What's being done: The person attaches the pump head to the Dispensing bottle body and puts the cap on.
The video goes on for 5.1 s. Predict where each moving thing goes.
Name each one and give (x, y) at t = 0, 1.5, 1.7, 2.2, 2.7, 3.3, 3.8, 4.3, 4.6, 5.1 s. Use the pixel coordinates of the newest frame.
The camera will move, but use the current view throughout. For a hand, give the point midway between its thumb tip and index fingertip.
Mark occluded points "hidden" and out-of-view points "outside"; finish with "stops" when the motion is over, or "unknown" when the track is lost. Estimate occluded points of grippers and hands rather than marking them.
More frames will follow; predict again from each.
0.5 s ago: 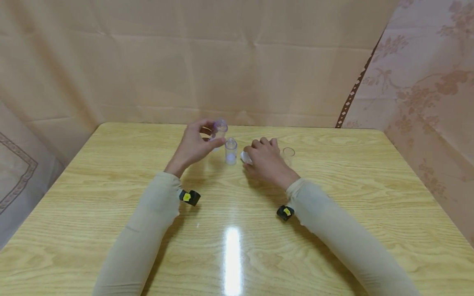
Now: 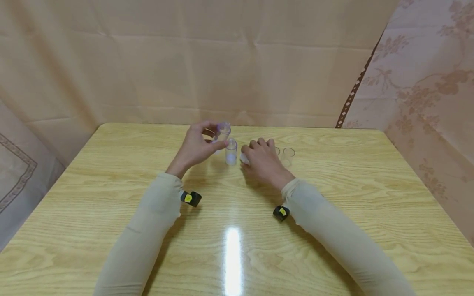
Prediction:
clear dispensing bottle body: (222, 135) (231, 140) (232, 142) (235, 144) (238, 147) (238, 147) (239, 149) stops
white pump head: (244, 158) (260, 147) (263, 144) (266, 138) (267, 138) (266, 136) (263, 139) (261, 142) stops
left hand: (226, 136) (235, 143) (237, 144) (241, 147) (244, 150) (244, 151) (244, 153) stops
right hand: (243, 159) (258, 147) (261, 143) (263, 139) (264, 138) (264, 139) (262, 141) (258, 144) stops

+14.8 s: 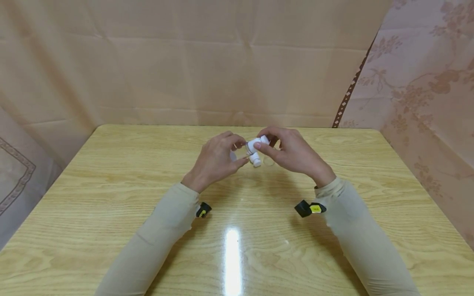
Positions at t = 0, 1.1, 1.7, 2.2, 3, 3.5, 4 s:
white pump head: (258, 144) (258, 146) (258, 146) (258, 145) (251, 135) stops
right hand: (256, 144) (258, 148) (257, 148) (256, 147) (266, 141) (270, 148) (268, 152)

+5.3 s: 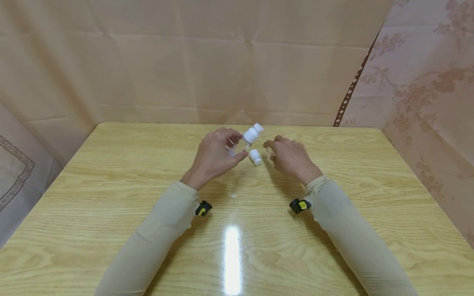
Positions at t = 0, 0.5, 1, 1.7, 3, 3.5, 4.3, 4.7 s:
clear plastic cap: (271, 152) (274, 145) (277, 135) (274, 129) (265, 133) (261, 137) (258, 139) (258, 139)
right hand: (268, 153) (271, 145) (275, 135) (278, 122) (266, 129) (263, 133) stops

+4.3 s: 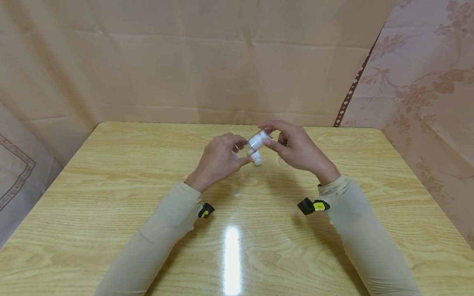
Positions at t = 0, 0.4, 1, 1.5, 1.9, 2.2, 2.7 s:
clear dispensing bottle body: (242, 151) (242, 151) (242, 152) (239, 147) (223, 138) (212, 133) (202, 139)
white pump head: (258, 141) (257, 140) (257, 142) (252, 135) (228, 112) (210, 110) (198, 120)
clear plastic cap: (259, 139) (259, 139) (258, 141) (253, 134) (228, 110) (210, 108) (197, 118)
left hand: (250, 153) (251, 152) (251, 155) (246, 150) (230, 130) (216, 125) (205, 131)
right hand: (262, 135) (261, 134) (260, 138) (262, 128) (260, 135) (258, 143) (254, 150)

